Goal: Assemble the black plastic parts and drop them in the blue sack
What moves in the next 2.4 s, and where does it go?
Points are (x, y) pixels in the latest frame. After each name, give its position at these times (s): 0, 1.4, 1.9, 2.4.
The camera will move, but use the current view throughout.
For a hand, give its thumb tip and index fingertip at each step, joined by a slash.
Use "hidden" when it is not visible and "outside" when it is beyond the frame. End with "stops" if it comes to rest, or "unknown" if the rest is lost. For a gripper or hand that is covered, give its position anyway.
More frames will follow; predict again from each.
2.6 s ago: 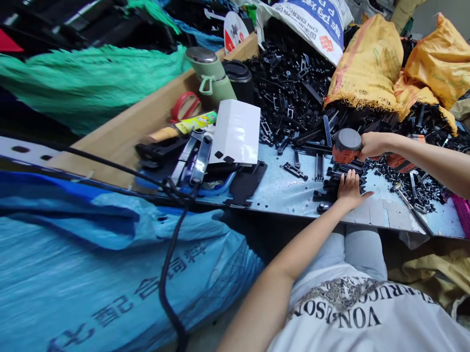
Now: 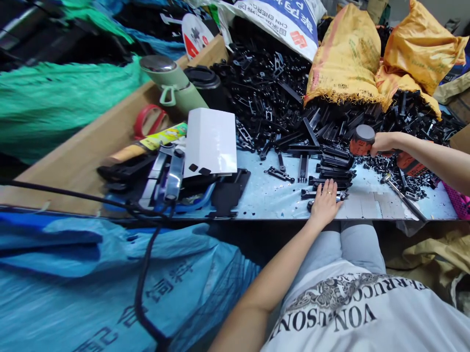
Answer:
orange cordless drill: hidden (366, 182) (450, 174) hidden
left hand: (343, 202)/(337, 184) (343, 202)/(338, 184) (345, 199)/(345, 197) (336, 198)/(336, 193)

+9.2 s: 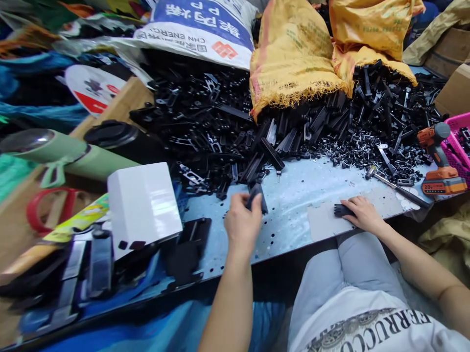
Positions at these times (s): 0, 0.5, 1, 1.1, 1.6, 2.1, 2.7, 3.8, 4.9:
black plastic channel piece: (344, 209) (349, 200) (350, 208) (350, 208) (343, 205) (347, 219) (342, 215) (337, 218) (336, 209)
short black plastic link: (254, 197) (332, 210) (338, 214) (339, 213) hidden hidden hidden hidden (332, 221)
long black plastic strip: hidden hidden hidden hidden hidden (383, 155) (356, 222) (353, 221) (366, 212)
left hand: (262, 197)/(255, 194) (335, 215)/(332, 216) (339, 219)/(341, 206) (341, 218)/(342, 205) (334, 208)/(337, 195) (338, 221)/(347, 207) (342, 216)/(344, 206) (347, 225)/(340, 212) (331, 174)/(326, 180)
right hand: (344, 216)/(341, 202) (350, 207)/(344, 195) (347, 220)/(337, 200) (347, 217)/(338, 198) (341, 213)/(337, 191) (378, 159)/(383, 156) (361, 226)/(363, 217) (356, 219)/(359, 215) (363, 161)/(362, 158)

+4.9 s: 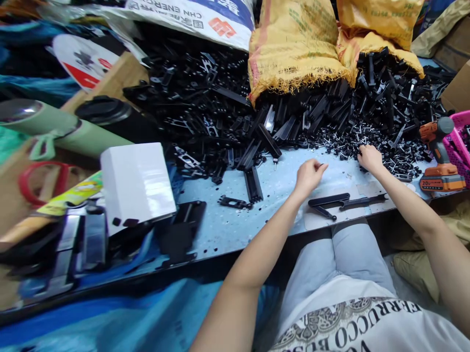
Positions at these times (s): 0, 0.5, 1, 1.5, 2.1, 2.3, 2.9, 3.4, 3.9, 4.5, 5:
black plastic channel piece: (329, 200) (331, 200) (332, 198) (343, 199) (339, 199) (334, 212) (331, 192) (310, 169) stops
long black plastic strip: (363, 201) (363, 201) (363, 201) (363, 201) (352, 205) (348, 215) hidden hidden hidden hidden hidden
black plastic channel piece: hidden hidden hidden hidden hidden hidden hidden hidden (329, 190) (329, 202) (333, 197)
short black plastic link: hidden hidden hidden hidden hidden hidden hidden hidden (208, 158) (310, 195) (317, 204)
left hand: (326, 166)/(321, 171) (310, 196)/(305, 206) (315, 200)/(308, 195) (346, 209)/(343, 194) (341, 209)/(335, 198) (329, 209)/(323, 214) (329, 203)/(326, 189) (284, 154)/(276, 147) (227, 153)/(225, 146) (308, 203)/(311, 191) (320, 206)/(322, 196)
right hand: (360, 154)/(360, 152) (359, 162)/(355, 158) (353, 192)/(351, 195) (351, 199)/(345, 196) (355, 207)/(361, 194) (354, 221)/(365, 207) (323, 160)/(321, 157) (323, 117)/(327, 119) (345, 200)/(332, 205) (321, 193)/(315, 182) (328, 210)/(320, 189)

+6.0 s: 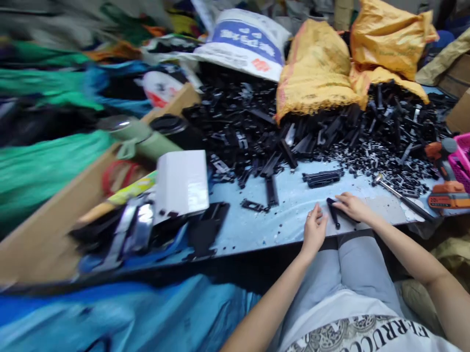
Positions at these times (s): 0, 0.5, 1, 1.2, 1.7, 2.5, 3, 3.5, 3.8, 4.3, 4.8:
short black plastic link: (333, 215) (337, 218) (337, 218) (337, 218) (337, 218) (339, 223) hidden hidden hidden (336, 221) (336, 221)
long black plastic strip: hidden hidden hidden hidden hidden (375, 173) (355, 220) (351, 220) (354, 216) (374, 214) (374, 214)
black cable: outside outside hidden outside (137, 263) (133, 286) (130, 298) stops
left hand: (324, 214)/(321, 203) (190, 328)/(181, 321) unknown
right hand: (336, 203)/(333, 198) (348, 214)/(345, 210) (352, 223)/(349, 219) (350, 224)/(347, 221) (367, 186)/(364, 186) (383, 179)/(380, 173) (360, 223)/(363, 219) (356, 223)/(360, 219) (359, 219)/(363, 214) (382, 175)/(382, 174) (377, 169)/(380, 170)

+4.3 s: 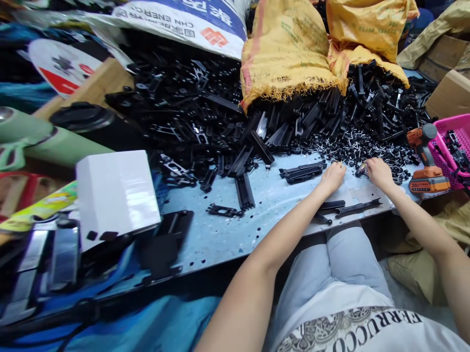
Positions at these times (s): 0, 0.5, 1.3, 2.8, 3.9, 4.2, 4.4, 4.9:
black plastic channel piece: (330, 205) (327, 208) (321, 211) (352, 292) (301, 180) stops
black plastic channel piece: hidden hidden hidden hidden (305, 133) (326, 206) (322, 204) (330, 205)
short black plastic link: hidden hidden hidden hidden hidden hidden (237, 163) (312, 203)
left hand: (344, 174)/(344, 174) (302, 208)/(305, 206) (301, 217)/(307, 208) (319, 302)/(345, 281) unknown
right hand: (365, 168)/(364, 166) (359, 162)/(362, 163) (336, 209)/(337, 210) (360, 271)/(333, 269) (305, 139)/(304, 129) (316, 204)/(311, 193) (321, 212)/(319, 198) (329, 210)/(322, 196)

